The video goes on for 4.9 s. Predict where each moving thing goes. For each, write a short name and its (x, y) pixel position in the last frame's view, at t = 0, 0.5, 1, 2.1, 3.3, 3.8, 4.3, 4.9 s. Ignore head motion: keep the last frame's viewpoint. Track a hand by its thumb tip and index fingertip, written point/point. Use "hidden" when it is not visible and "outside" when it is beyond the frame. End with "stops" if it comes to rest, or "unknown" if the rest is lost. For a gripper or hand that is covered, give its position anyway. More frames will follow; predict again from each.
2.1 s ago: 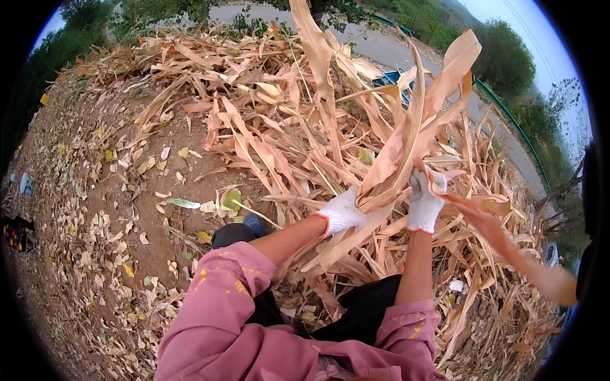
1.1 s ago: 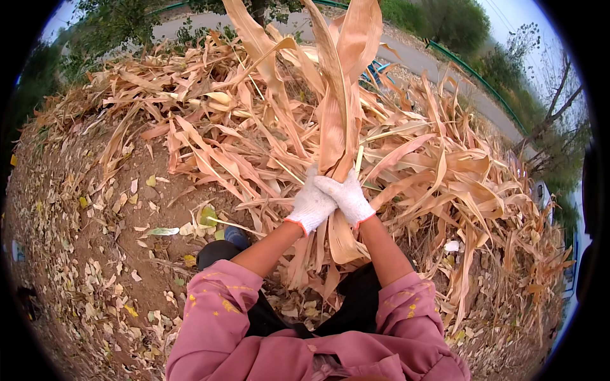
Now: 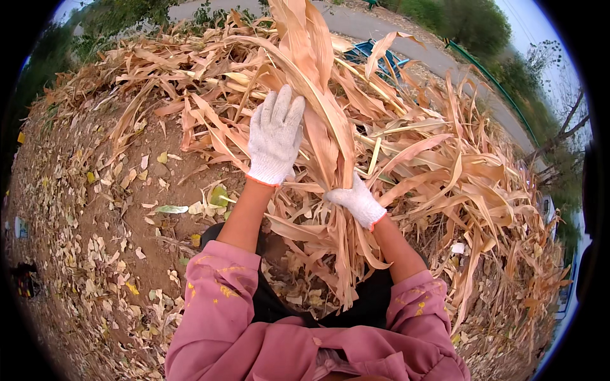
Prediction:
bundle of dried corn leaves: (335, 162) (331, 167) (337, 171) (322, 146) (356, 163) (359, 171) (346, 166) (350, 175)
left hand: (294, 126)/(301, 97) (287, 124)/(299, 104) (288, 126)/(292, 108) (341, 158)/(339, 147) (356, 189)/(349, 168) (354, 193)/(347, 180) (349, 164)/(346, 154) (342, 162)/(349, 158)
right hand: (328, 194)/(335, 168) (326, 202)/(330, 175) (332, 197)/(339, 168) (329, 182)/(348, 152) (419, 144)/(437, 133) (412, 145)/(409, 142) (374, 176)/(379, 158) (378, 168)/(364, 152)

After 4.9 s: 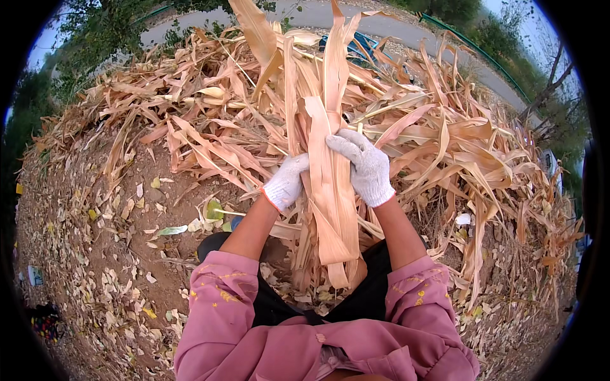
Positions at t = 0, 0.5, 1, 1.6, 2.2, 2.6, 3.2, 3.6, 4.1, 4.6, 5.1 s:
bundle of dried corn leaves: (324, 167) (320, 160) (320, 163) (320, 162) (320, 163) (320, 165) (304, 172) (296, 170) (384, 105) (378, 75) hidden
left hand: (314, 155)/(323, 149) (329, 167)/(327, 151) (330, 168)/(328, 150) (329, 168)/(329, 150) (328, 168)/(327, 151) (328, 166)/(328, 152) (305, 152)/(296, 141) (287, 156)/(279, 148) (303, 153)/(297, 149) (330, 200)/(326, 182) (332, 197)/(330, 178)
right hand: (351, 154)/(331, 141) (345, 158)/(328, 143) (341, 159)/(327, 145) (339, 161)/(325, 145) (338, 161)/(325, 145) (338, 161)/(326, 145) (328, 162)/(339, 129) (298, 207)/(311, 162) (367, 125)/(397, 105) (388, 87)/(381, 69) (357, 132)/(351, 124)

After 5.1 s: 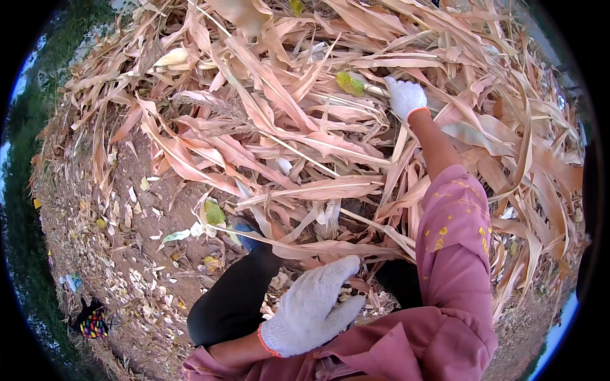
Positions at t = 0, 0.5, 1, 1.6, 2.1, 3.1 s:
long dried corn stalk with ear and leaves: (329, 76) (322, 17) (286, 371) (345, 304) (343, 339) (393, 6)
left hand: (354, 302)/(355, 265) (356, 289)/(340, 248) (344, 247)/(361, 208) (378, 245)/(384, 237) (412, 262)/(415, 251) (331, 281)/(231, 274)
right hand: (398, 92)/(389, 79) (512, 79)/(503, 50) (497, 368)/(507, 348) outside/(513, 380) (480, 302)/(475, 250) unknown

